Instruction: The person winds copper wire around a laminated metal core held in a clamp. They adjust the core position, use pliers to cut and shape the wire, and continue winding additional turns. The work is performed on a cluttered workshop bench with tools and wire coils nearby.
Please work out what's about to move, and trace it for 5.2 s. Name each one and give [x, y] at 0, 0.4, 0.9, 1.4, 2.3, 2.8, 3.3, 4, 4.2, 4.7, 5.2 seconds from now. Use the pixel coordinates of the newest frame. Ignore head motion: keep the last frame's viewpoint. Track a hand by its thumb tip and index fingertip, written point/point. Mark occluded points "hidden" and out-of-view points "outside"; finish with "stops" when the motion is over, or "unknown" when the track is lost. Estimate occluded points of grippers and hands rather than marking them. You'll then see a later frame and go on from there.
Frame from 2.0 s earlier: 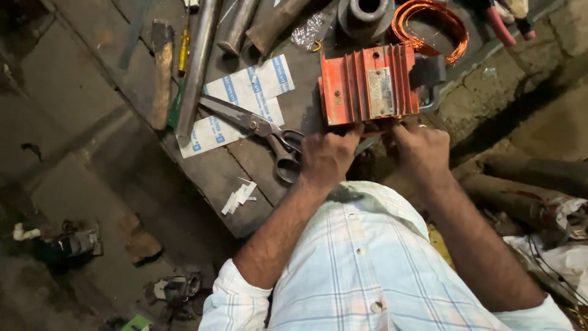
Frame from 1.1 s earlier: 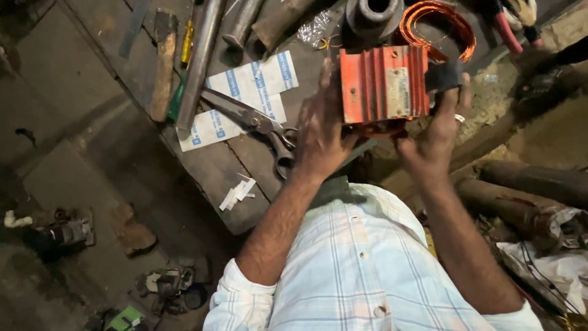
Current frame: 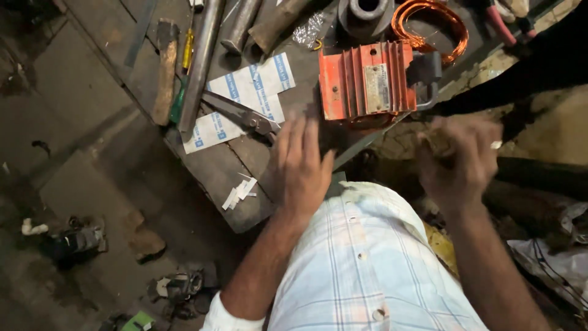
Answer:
orange finned motor housing with copper windings: [367, 81] [370, 84] [370, 85] [375, 87] [370, 96] [379, 96] [384, 85] [382, 105] [381, 97] stops
left hand: [332, 156]/[314, 120] [345, 142]/[353, 132] [348, 136]/[360, 123] [347, 139]/[342, 145] [344, 158]/[341, 144] [366, 139]/[353, 91] [368, 128]/[349, 86] [363, 136]/[351, 95] [359, 131]/[352, 92] [362, 128]/[354, 89] [363, 136]/[356, 96]
right hand: [414, 141]/[431, 119] [392, 140]/[388, 124] [395, 141]/[384, 124] [392, 147]/[400, 137] [409, 144]/[459, 95] [412, 146]/[429, 91] [401, 127]/[425, 94] [381, 133]/[415, 118] [381, 127]/[412, 109] [370, 155]/[378, 138] [371, 147]/[378, 144]

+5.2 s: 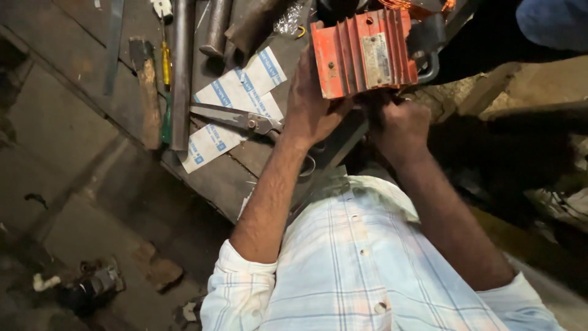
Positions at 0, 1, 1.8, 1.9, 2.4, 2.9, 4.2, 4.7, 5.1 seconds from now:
orange finned motor housing with copper windings: [364, 54] [364, 55] [362, 53] [360, 52] [358, 51] [359, 53] [384, 24] [367, 29] [367, 63]
left hand: [351, 99]/[335, 56] [315, 65]/[305, 38] [318, 64]/[308, 35] [317, 63]/[308, 36] [318, 60]/[307, 34] [318, 58]/[308, 29] [361, 77]/[340, 24] [340, 143]/[279, 107] [359, 129]/[300, 110]
right hand: [362, 108]/[369, 103] [365, 119]/[370, 112] [359, 113]/[361, 107] [356, 112]/[353, 101] [349, 123]/[351, 105] [369, 122]/[373, 121] [408, 60]/[426, 30] outside [473, 29]/[439, 12]

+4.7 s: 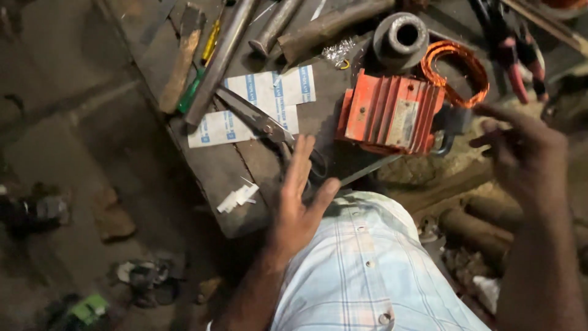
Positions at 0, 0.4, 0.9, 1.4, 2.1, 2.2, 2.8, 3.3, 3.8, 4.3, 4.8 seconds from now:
orange finned motor housing with copper windings: [393, 114] [382, 135] [359, 152] [353, 152] [317, 185] [317, 180] [319, 197] [316, 169] [314, 174] [315, 157] [318, 163]
left hand: [339, 183]/[300, 133] [364, 179]/[320, 144] [327, 94]/[332, 106] [350, 183]/[340, 159] [336, 261]/[324, 246] [338, 262]/[327, 247] [356, 235]/[341, 223] [356, 189]/[336, 177] [362, 193]/[334, 182] [345, 186]/[340, 183] [363, 196]/[337, 185]
right hand: [483, 125]/[480, 108] [452, 148]/[435, 126] [394, 246]/[352, 205] [397, 161]/[375, 134] [360, 198]/[338, 177] [361, 197]/[336, 173] [366, 183]/[347, 172] [372, 159]/[337, 160] [364, 174]/[334, 166] [372, 152]/[357, 147] [361, 171]/[354, 153]

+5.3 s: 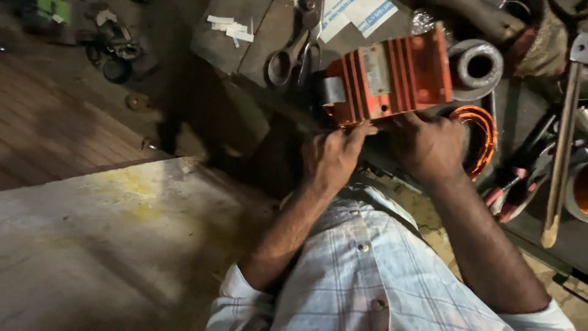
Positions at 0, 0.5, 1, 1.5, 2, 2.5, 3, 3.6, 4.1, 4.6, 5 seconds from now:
orange finned motor housing with copper windings: [388, 79] [388, 75] [387, 79] [385, 80] [383, 80] [383, 77] [410, 81] [410, 96] [402, 90] [413, 84] [406, 76]
left hand: [362, 131]/[373, 118] [336, 141]/[317, 122] [364, 124]/[324, 75] [360, 120]/[327, 76] [356, 124]/[326, 74] [349, 126]/[327, 68] [355, 75]/[365, 31] [393, 80]/[400, 65] [384, 67]/[390, 63] [363, 65]/[361, 21] [385, 121]/[358, 48]
right hand: [390, 128]/[394, 108] [423, 136]/[423, 122] [394, 137]/[390, 121] [423, 128]/[434, 121] [384, 122]/[400, 83] [394, 128]/[416, 86] [405, 154]/[410, 125] [396, 145]/[391, 129] [399, 145]/[392, 141] [425, 149]/[431, 130] [426, 133]/[491, 99]

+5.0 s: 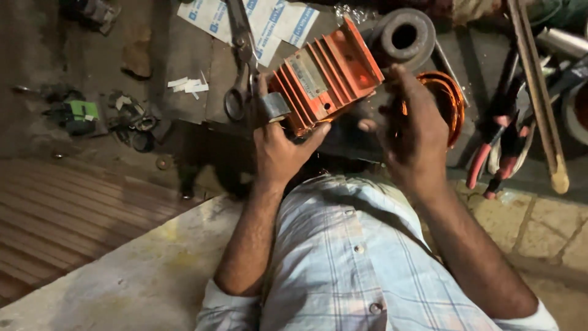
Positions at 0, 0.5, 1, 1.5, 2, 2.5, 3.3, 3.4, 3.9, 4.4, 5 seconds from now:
orange finned motor housing with copper windings: [322, 80] [332, 87] [342, 95] [337, 90] [337, 101] [334, 90] [337, 87] [335, 82] [325, 82] [329, 79] [323, 80]
left hand: [327, 125]/[265, 77] [331, 124]/[284, 81] [335, 126]/[286, 80] [329, 126]/[286, 78] [333, 130]/[295, 89] [324, 123]/[285, 80] [328, 151]/[272, 84] [327, 148]/[269, 84] [325, 118]/[265, 75] [329, 113]/[279, 69] [261, 90]/[267, 59]
right hand: [366, 124]/[401, 73] [375, 124]/[384, 112] [361, 123]/[366, 126] [377, 125]/[378, 109] [349, 151]/[340, 133] [366, 152]/[352, 120] [395, 138]/[403, 116] [394, 131]/[420, 91] [346, 103]/[375, 49] [357, 111]/[361, 87] [337, 144]/[332, 115]

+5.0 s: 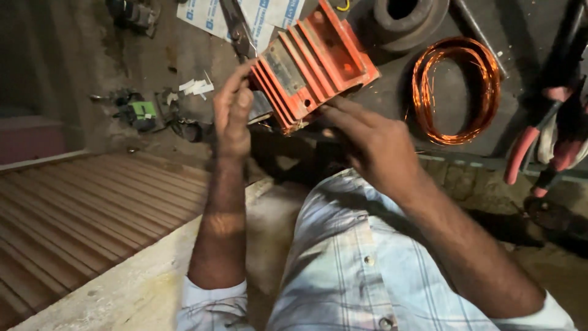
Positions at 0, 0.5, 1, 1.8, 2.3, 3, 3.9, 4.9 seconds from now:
orange finned motor housing with copper windings: [311, 69] [308, 70] [304, 70] [302, 63] [311, 67] [364, 93] [359, 128] [319, 94]
left hand: [245, 92]/[255, 52] [245, 90]/[254, 66] [240, 87]/[261, 69] [301, 102]/[237, 68] [305, 107]/[262, 73] [230, 77]/[228, 49] [289, 89]/[293, 82] [289, 90]/[292, 78]
right hand: [338, 137]/[326, 108] [340, 121]/[331, 116] [330, 127]/[321, 112] [340, 119]/[322, 93] [350, 121]/[336, 101] [371, 137]/[372, 117] [392, 201]/[425, 168] [243, 61]/[287, 14]

